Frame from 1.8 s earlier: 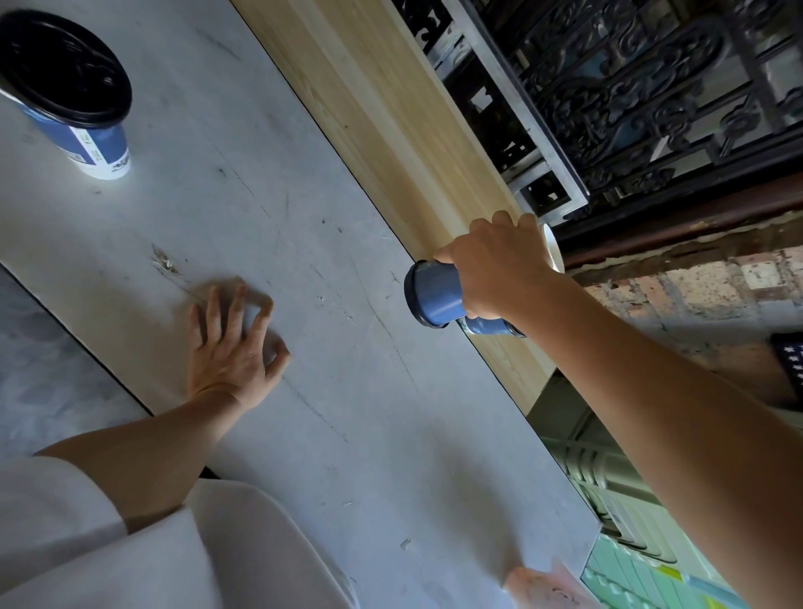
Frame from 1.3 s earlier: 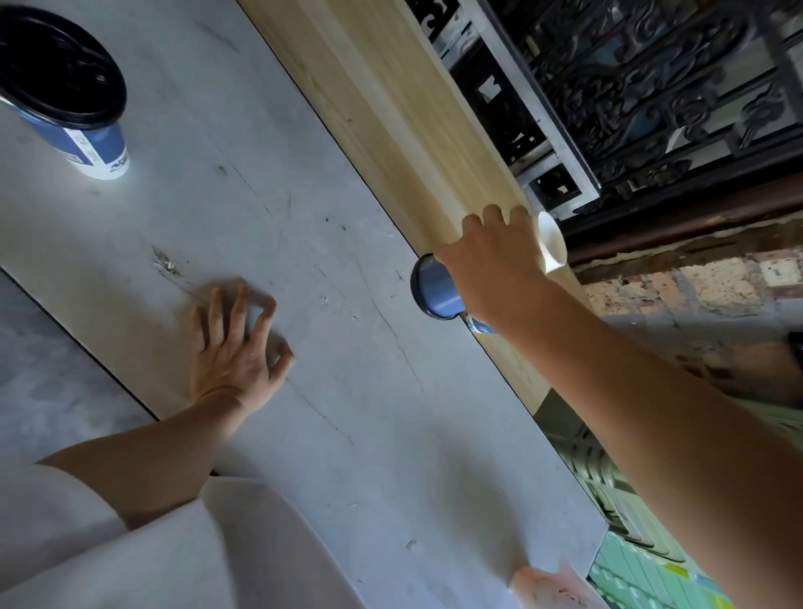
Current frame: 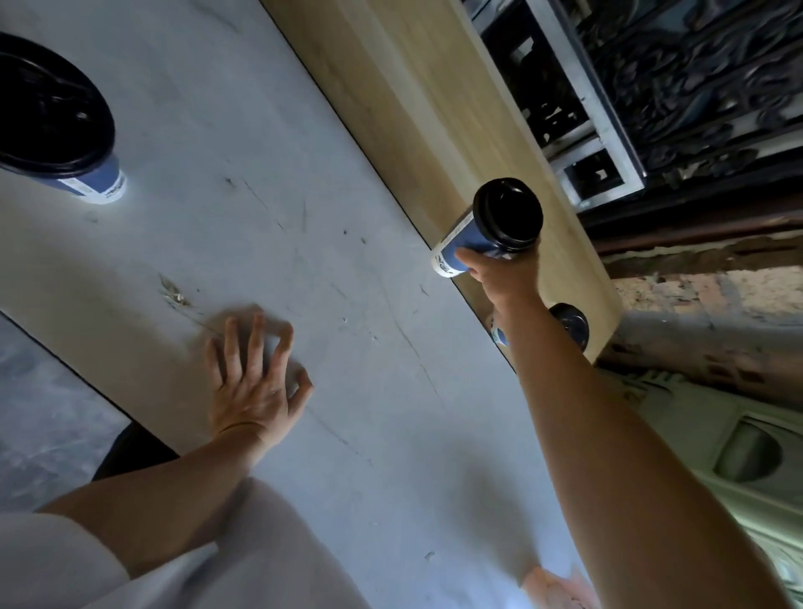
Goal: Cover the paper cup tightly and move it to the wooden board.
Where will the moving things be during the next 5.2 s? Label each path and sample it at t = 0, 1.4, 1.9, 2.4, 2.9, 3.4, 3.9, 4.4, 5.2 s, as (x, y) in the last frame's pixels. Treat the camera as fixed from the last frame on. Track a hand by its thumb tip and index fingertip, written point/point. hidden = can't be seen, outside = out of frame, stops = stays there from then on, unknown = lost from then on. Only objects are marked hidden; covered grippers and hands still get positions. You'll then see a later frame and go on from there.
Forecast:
blue paper cup with black lid: (487, 230) (465, 213) stops
blue paper cup: (78, 175) (78, 175) (78, 175) (78, 175) (78, 175) (78, 175) (46, 137) (53, 146) (25, 145)
black plastic cup lid: (48, 104) (48, 104) (48, 104) (48, 104) (48, 104) (48, 104) (48, 101) outside (2, 105)
left hand: (302, 377)/(281, 329) (299, 373)/(281, 325) (295, 371)/(281, 326) (150, 410)/(173, 361) outside/(45, 242) (1, 175)/(45, 103) (2, 187)/(72, 84) (13, 189)/(72, 97) outside/(68, 86)
right hand: (453, 260)/(493, 229) (417, 260)/(448, 252) (301, 432)/(323, 377) (224, 445)/(260, 386) (115, 355)/(190, 330) (23, 272)/(100, 270) outside/(79, 48) outside outside/(6, 34)

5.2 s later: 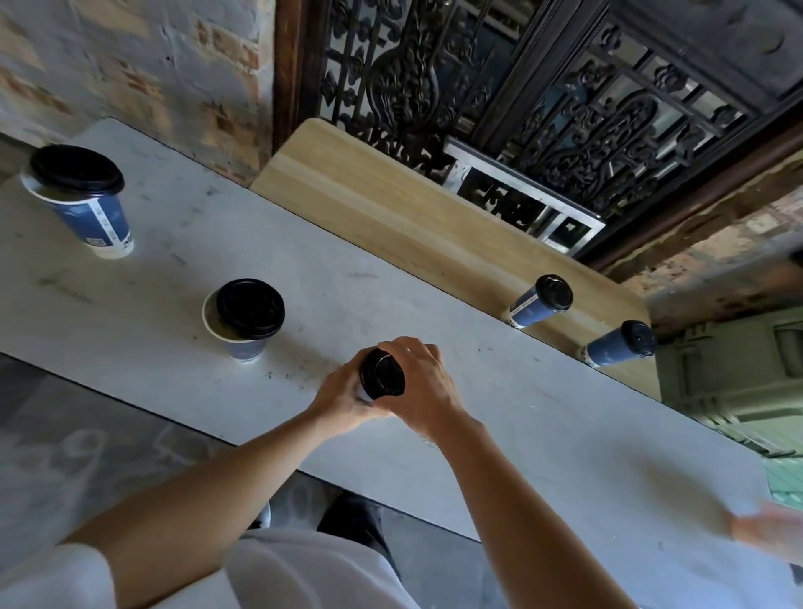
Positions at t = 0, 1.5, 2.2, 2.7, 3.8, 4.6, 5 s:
left hand: (396, 412)/(387, 351) (363, 349)/(377, 354) (366, 349)/(379, 345) (358, 350)/(361, 366) (359, 357)/(383, 350) (358, 355)/(385, 341) (362, 344)/(360, 358)
right hand: (381, 399)/(381, 343) (420, 371)/(402, 374) (421, 371)/(405, 371) (422, 370)/(396, 372) (419, 384)/(400, 375) (418, 377)/(406, 369) (416, 365)/(397, 365)

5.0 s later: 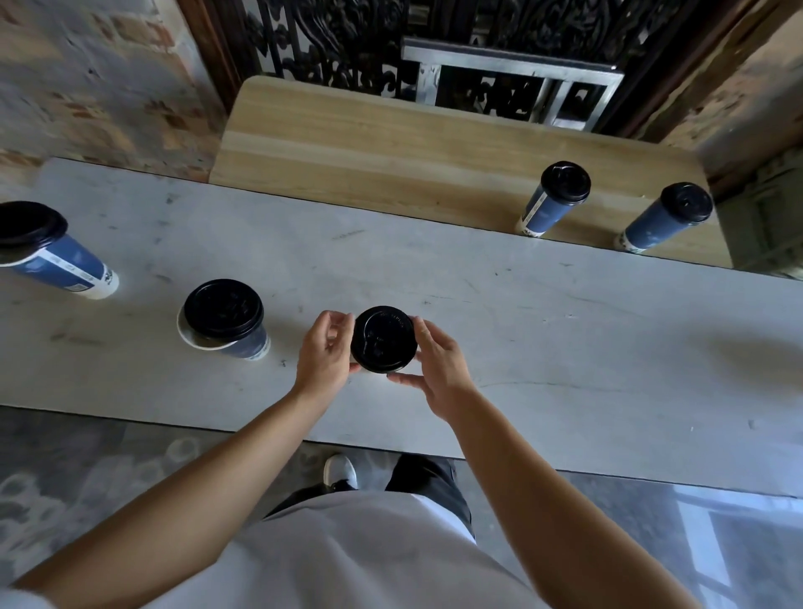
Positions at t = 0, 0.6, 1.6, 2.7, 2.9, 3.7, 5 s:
blue paper cup: (381, 360) (381, 361) (419, 366) (480, 238) (467, 202) (471, 219) (479, 226)
black plastic cup lid: (384, 339) (383, 338) (402, 346) (454, 282) (452, 261) (451, 269) (458, 274)
left hand: (351, 312)/(353, 326) (349, 316)/(369, 315) (370, 353)/(388, 351) (412, 388)/(350, 382) stops
right hand: (413, 318)/(394, 323) (414, 321)/(388, 330) (405, 387)/(407, 336) (493, 242)/(456, 223) (474, 226)/(433, 201) (479, 230)/(440, 213) (481, 229)/(448, 217)

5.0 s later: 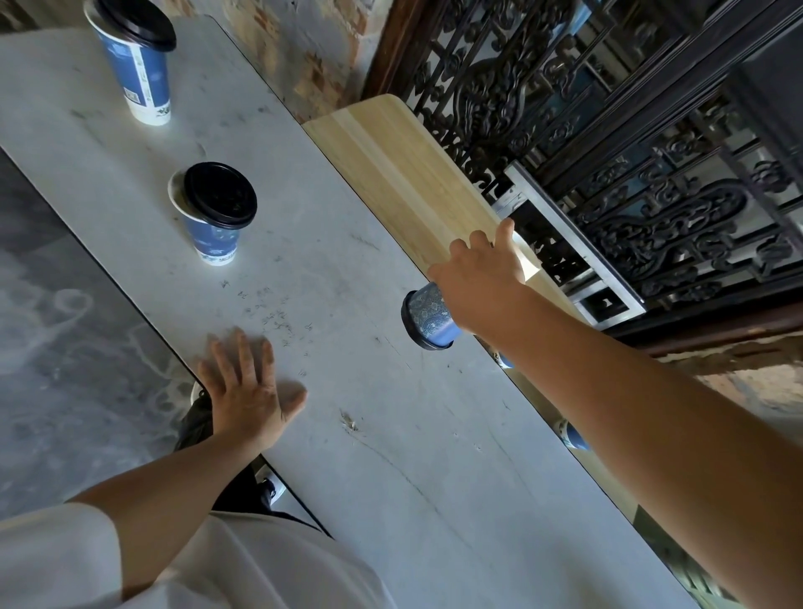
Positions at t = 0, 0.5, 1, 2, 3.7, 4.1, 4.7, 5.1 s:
blue paper cup: (462, 299) (462, 301) (478, 273) (465, 303) (450, 260) stops
black plastic cup lid: (418, 321) (420, 323) (433, 301) (423, 323) (475, 243) stops
right hand: (462, 301)/(446, 275) (463, 302)/(448, 276) (474, 303)/(461, 257) (462, 310)/(453, 286) (439, 262)/(473, 256) (438, 268)/(472, 265) (361, 376)/(369, 353) (316, 391)/(333, 375)

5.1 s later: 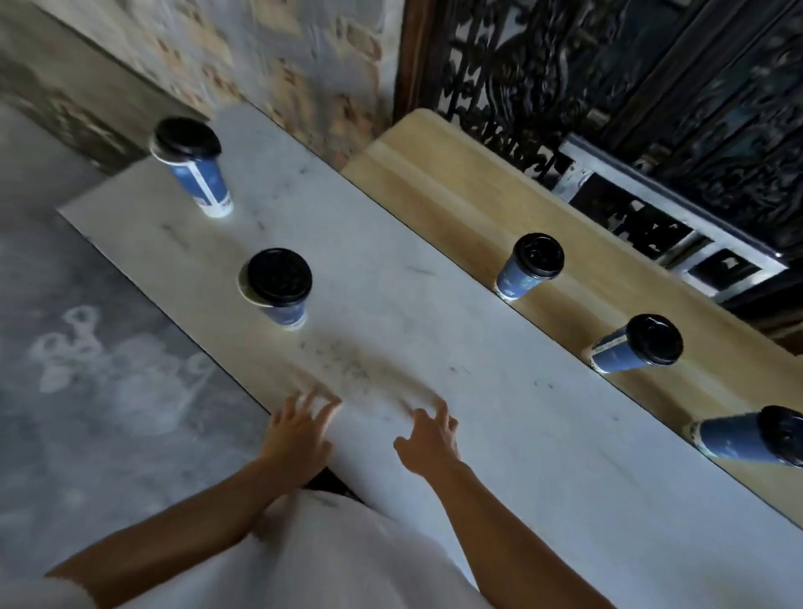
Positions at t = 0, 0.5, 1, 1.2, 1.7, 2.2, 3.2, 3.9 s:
black plastic cup lid: (279, 276) (279, 276) (279, 276) (280, 277) (266, 243) (273, 280) (276, 285) (280, 292)
left hand: (327, 439)/(338, 397) (249, 338)/(253, 335) (252, 317)/(287, 251) (256, 315)/(287, 257) (261, 310)/(288, 272) (256, 307)/(287, 262) (275, 250)/(287, 264) (267, 248)/(278, 267)
right hand: (401, 436)/(415, 415) (317, 386)/(332, 381) (280, 259)/(305, 243) (261, 279)/(291, 253) (237, 257)/(272, 219) (252, 285)/(279, 256) (287, 280)/(302, 265) (307, 288)/(289, 289)

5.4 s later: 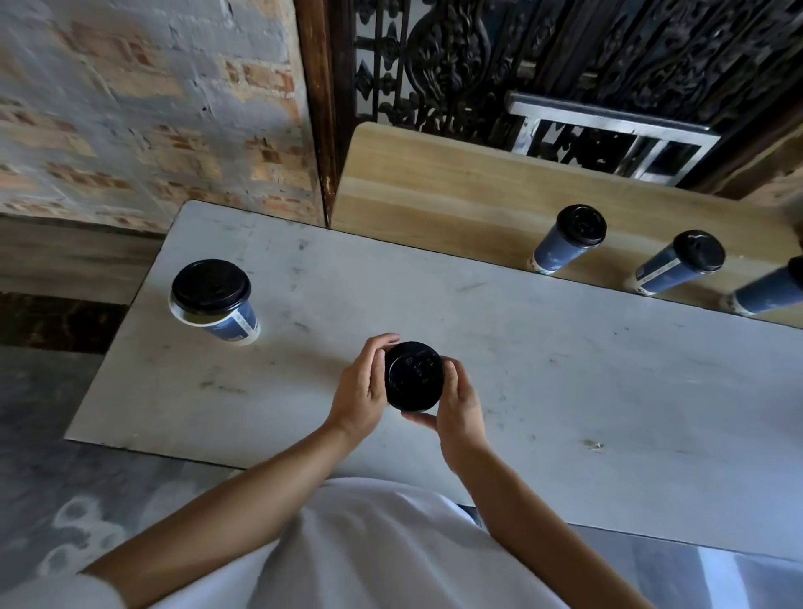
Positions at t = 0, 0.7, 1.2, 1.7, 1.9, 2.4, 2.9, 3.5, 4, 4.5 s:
blue paper cup: (410, 390) (407, 384) (410, 383) (408, 381) (405, 381) (408, 397) (415, 399) (418, 394) (422, 387) (430, 393)
black plastic cup lid: (413, 375) (411, 371) (413, 370) (411, 368) (409, 367) (416, 378) (422, 387) (425, 376) (432, 357) (440, 370)
left hand: (379, 351)/(395, 341) (375, 350)/(380, 366) (375, 350)/(390, 359) (375, 350)/(404, 350) (374, 353)/(396, 359) (390, 345)/(396, 363) (388, 360)/(408, 359) (401, 356)/(399, 366) (421, 350)/(409, 352) (417, 333)/(416, 359)
right hand: (442, 364)/(424, 364) (441, 364)/(420, 357) (447, 353)/(422, 352) (443, 354)/(422, 362) (436, 360)/(420, 356) (446, 356)/(424, 359) (454, 367)/(429, 367) (456, 377)/(438, 369) (467, 354)/(446, 350) (469, 350)/(440, 356)

